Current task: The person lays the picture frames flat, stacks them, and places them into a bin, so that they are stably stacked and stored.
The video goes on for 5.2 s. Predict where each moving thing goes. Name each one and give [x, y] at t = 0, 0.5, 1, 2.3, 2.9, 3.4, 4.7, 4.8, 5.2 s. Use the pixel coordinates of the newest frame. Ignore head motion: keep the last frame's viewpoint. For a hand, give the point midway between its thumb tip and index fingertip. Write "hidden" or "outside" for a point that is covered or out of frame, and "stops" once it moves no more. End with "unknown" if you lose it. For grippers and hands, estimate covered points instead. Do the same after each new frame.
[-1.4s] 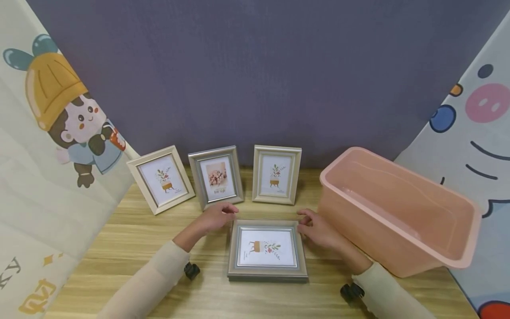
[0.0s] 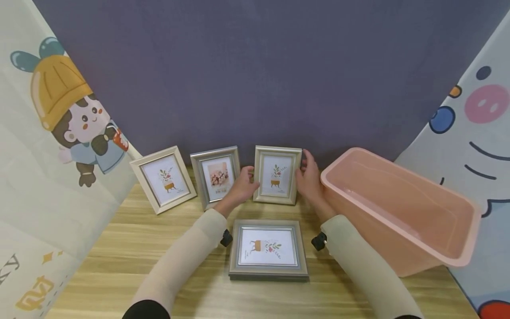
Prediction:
cream picture frame with plant print: [277, 175] [277, 175] [277, 175] [272, 171] [272, 174] [272, 179] [266, 188] [266, 189] [267, 192]
right hand: [305, 159] [304, 157] [304, 157] [301, 152] [306, 160] [309, 176] [295, 202] [296, 202] [300, 194]

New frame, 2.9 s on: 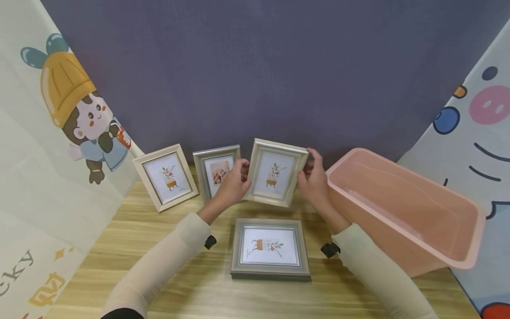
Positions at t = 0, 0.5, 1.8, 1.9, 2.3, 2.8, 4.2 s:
cream picture frame with plant print: [275, 173] [274, 178] [269, 187] [269, 188] [269, 192] [270, 193] [272, 196]
left hand: [252, 173] [254, 170] [258, 170] [259, 172] [261, 177] [263, 179] [245, 177]
right hand: [309, 160] [311, 175] [298, 202] [298, 202] [302, 193] [302, 187] [312, 189]

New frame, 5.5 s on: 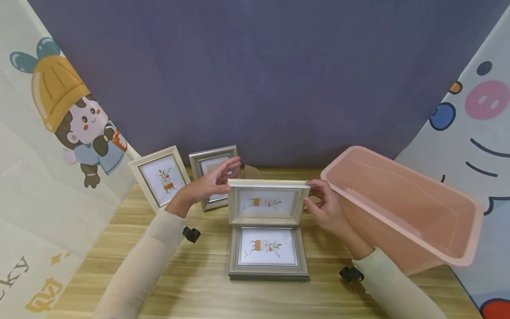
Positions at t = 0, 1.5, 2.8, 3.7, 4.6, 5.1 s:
cream picture frame with plant print: [267, 202] [268, 199] [269, 206] [266, 232] [267, 238] [267, 241]
left hand: [238, 171] [238, 174] [239, 183] [240, 205] [240, 213] [241, 215]
right hand: [308, 194] [309, 192] [308, 192] [298, 208] [297, 215] [297, 218]

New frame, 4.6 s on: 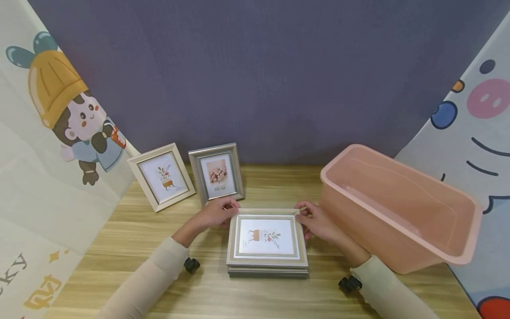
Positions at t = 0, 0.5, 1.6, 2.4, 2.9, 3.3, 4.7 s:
left hand: [240, 211] [240, 213] [220, 196] [187, 181] [193, 184] [198, 185] [197, 187]
right hand: [297, 214] [297, 216] [291, 196] [267, 159] [254, 148] [243, 146] [239, 153]

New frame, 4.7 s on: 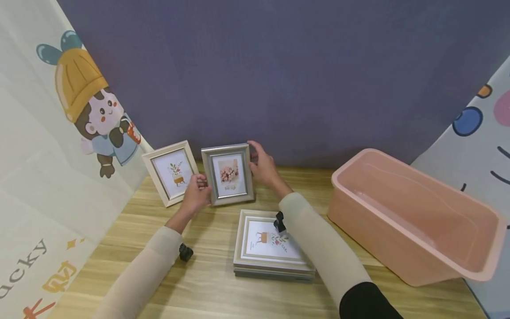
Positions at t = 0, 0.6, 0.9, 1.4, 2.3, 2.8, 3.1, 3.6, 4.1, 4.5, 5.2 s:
silver picture frame with pink flower photo: [229, 174] [229, 168] [228, 163] [230, 164] [244, 163] [249, 168] [251, 172] [258, 178] [263, 180] [265, 181] [268, 183]
left hand: [209, 184] [208, 178] [206, 174] [207, 173] [218, 163] [227, 158] [234, 157] [251, 159] [257, 162] [260, 164] [263, 165]
right hand: [251, 152] [251, 146] [252, 142] [258, 145] [279, 155] [289, 171] [290, 183] [292, 195] [297, 191] [302, 179] [303, 175]

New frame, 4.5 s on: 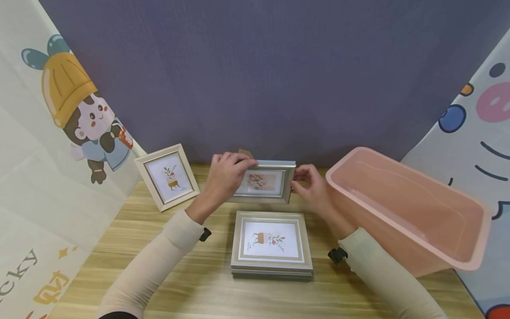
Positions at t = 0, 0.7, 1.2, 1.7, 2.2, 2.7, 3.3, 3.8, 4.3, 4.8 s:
left hand: [255, 165] [257, 166] [254, 166] [238, 160] [233, 157] [233, 156] [234, 156] [235, 157] stops

